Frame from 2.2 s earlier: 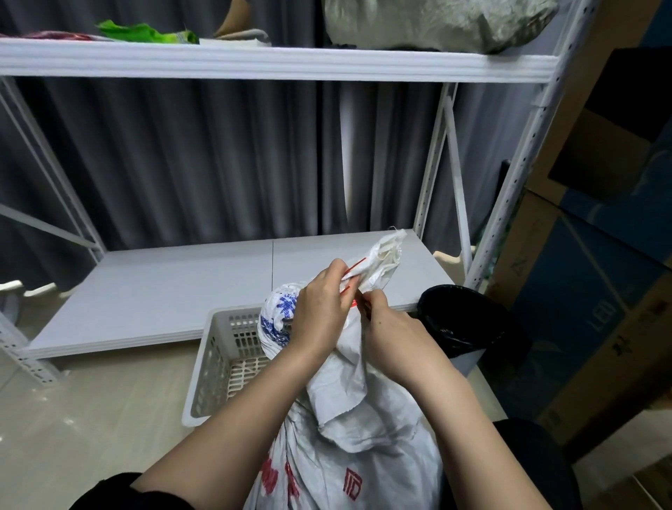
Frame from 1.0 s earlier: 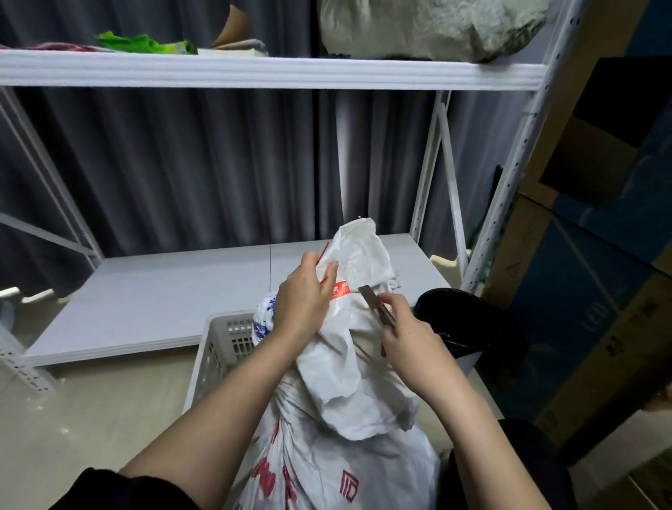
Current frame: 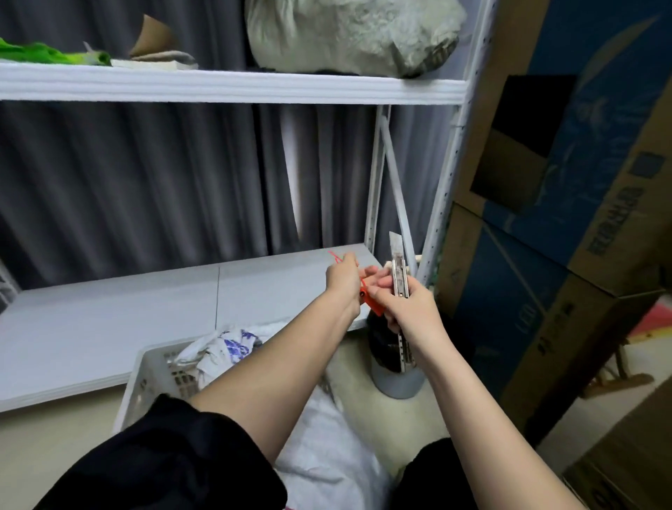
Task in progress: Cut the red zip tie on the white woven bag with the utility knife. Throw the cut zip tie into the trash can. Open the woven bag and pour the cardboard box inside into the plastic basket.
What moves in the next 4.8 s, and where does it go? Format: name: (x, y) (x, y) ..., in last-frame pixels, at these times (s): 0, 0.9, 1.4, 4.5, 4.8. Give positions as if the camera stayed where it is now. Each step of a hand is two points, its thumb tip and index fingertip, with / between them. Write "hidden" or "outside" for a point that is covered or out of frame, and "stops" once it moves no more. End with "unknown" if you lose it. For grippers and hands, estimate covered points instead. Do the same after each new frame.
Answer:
white woven bag with red print: (304, 431) (304, 431) (304, 431) (233, 465) (220, 457)
red zip tie: (364, 292) (415, 321) (401, 331) hidden hidden
metal utility knife: (401, 297) (429, 334) (421, 342) hidden hidden
left hand: (353, 258)/(357, 265) (409, 334)/(417, 333) (407, 342)/(412, 341) (172, 379)/(189, 402) (177, 329)/(196, 326)
right hand: (369, 287)/(380, 286) (414, 327)/(422, 328) (414, 332)/(409, 333) (174, 416)/(210, 346) (192, 376)/(221, 323)

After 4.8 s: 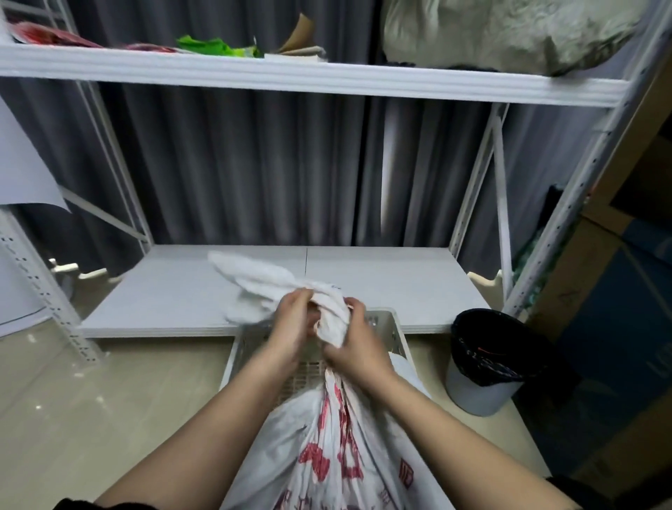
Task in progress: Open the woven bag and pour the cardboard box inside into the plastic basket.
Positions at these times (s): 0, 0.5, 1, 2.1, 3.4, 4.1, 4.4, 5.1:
white woven bag with red print: (331, 415) (340, 360) (336, 394) (332, 429) (341, 446) (342, 441) (336, 437) (365, 405)
left hand: (313, 294)/(328, 295) (354, 312)/(344, 327) (280, 306)/(294, 327) (225, 355)/(226, 359) (300, 381)/(304, 346) (324, 429)/(303, 378) (330, 489)/(291, 418) (303, 317)/(298, 323)
right hand: (321, 338)/(346, 297) (360, 312)/(339, 322) (396, 306)/(390, 316) (407, 391)/(392, 368) (388, 465)/(402, 462) (368, 305)/(360, 312) (379, 291)/(372, 293) (389, 284)/(402, 269)

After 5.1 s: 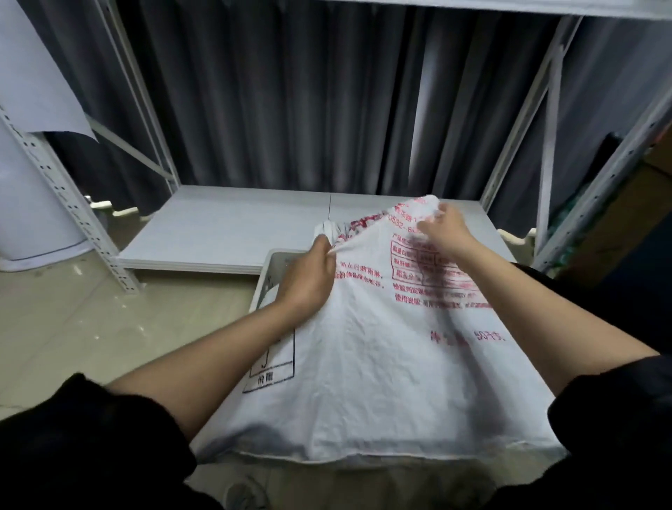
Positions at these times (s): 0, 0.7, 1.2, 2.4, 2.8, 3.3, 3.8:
white woven bag with red print: (383, 342) (374, 300) (374, 294) (366, 259) (370, 258) (373, 251) (379, 198)
left hand: (331, 247)/(326, 254) (293, 227)/(291, 228) (294, 212)/(297, 217) (335, 200)/(321, 186) (299, 217)/(281, 198) (334, 201)/(318, 178) (323, 89)/(310, 88)
right hand: (419, 223)/(433, 210) (377, 397)/(377, 334) (372, 353)/(374, 354) (404, 161)/(412, 161) (392, 176)/(399, 176) (433, 165)/(428, 172) (414, 101)/(423, 77)

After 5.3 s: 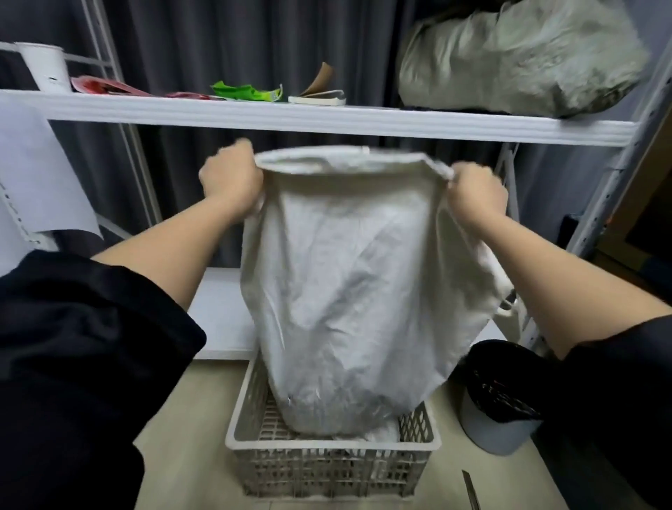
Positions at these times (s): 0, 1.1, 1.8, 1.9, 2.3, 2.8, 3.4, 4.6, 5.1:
white woven bag with red print: (357, 289) (354, 322) (348, 330) (347, 335) (346, 346) (339, 346) (338, 300) (345, 334) (349, 322)
left hand: (242, 169)/(243, 162) (341, 258)/(324, 204) (348, 248)/(346, 238) (349, 272)/(337, 231) (305, 275)/(324, 269) (344, 276)/(330, 261) (314, 179)/(315, 168) (332, 264)/(330, 249) (308, 219)/(309, 204)
right hand: (461, 182)/(451, 179) (409, 227)/(414, 226) (392, 243)/(398, 245) (394, 255)/(393, 255) (394, 283)/(375, 248) (390, 276)/(386, 269) (394, 192)/(387, 177) (376, 256)/(380, 255) (391, 233)/(388, 224)

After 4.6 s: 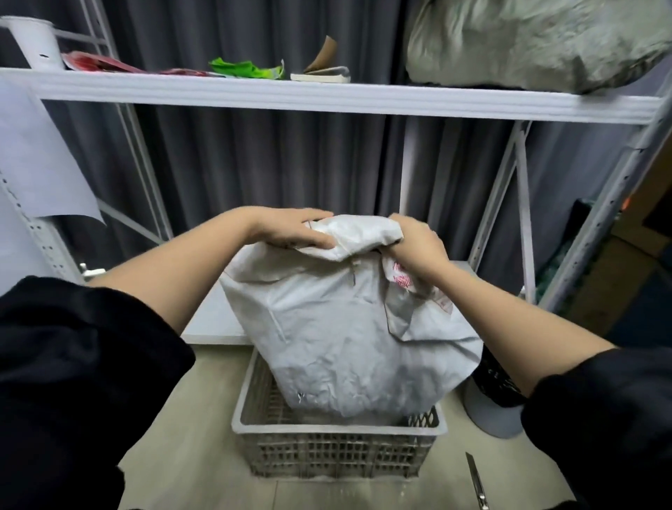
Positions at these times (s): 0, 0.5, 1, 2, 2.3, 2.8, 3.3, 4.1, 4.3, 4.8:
white woven bag with red print: (352, 321) (355, 308) (356, 270) (356, 312) (351, 310) (352, 321) (345, 272) (354, 310) (359, 308) (363, 298)
left hand: (338, 248)/(336, 233) (313, 202)/(313, 186) (302, 146)/(303, 129) (333, 235)/(321, 191) (316, 214)/(317, 210) (296, 272)/(288, 240) (281, 171)/(279, 161) (291, 266)/(289, 233) (299, 263)/(300, 233) (334, 231)/(308, 192)
right hand: (383, 240)/(388, 240) (399, 217)/(396, 207) (414, 153)/(405, 140) (417, 189)/(404, 191) (385, 265)/(382, 210) (388, 267)/(402, 250) (405, 183)/(411, 164) (395, 286)/(398, 250) (401, 277)/(407, 247) (395, 226)/(388, 205)

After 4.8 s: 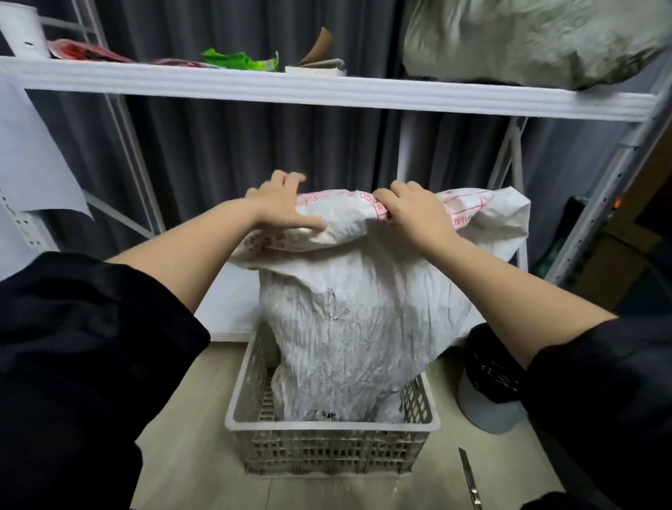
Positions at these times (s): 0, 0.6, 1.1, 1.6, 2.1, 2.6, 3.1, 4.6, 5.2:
white woven bag with red print: (357, 294) (351, 297) (348, 293) (344, 268) (349, 256) (351, 295) (349, 297) (336, 306) (349, 316)
left hand: (328, 226)/(302, 187) (305, 219)/(313, 211) (282, 209)/(280, 193) (259, 161)/(264, 138) (250, 130)/(255, 103) (269, 192)/(267, 171) (266, 190)/(267, 163) (294, 208)/(296, 206) (295, 282)/(295, 233)
right hand: (390, 222)/(383, 201) (387, 263)/(382, 191) (400, 216)/(397, 212) (410, 170)/(409, 163) (428, 135)/(425, 121) (416, 201)/(405, 184) (419, 194)/(411, 182) (378, 238)/(373, 196) (381, 238)/(392, 230)

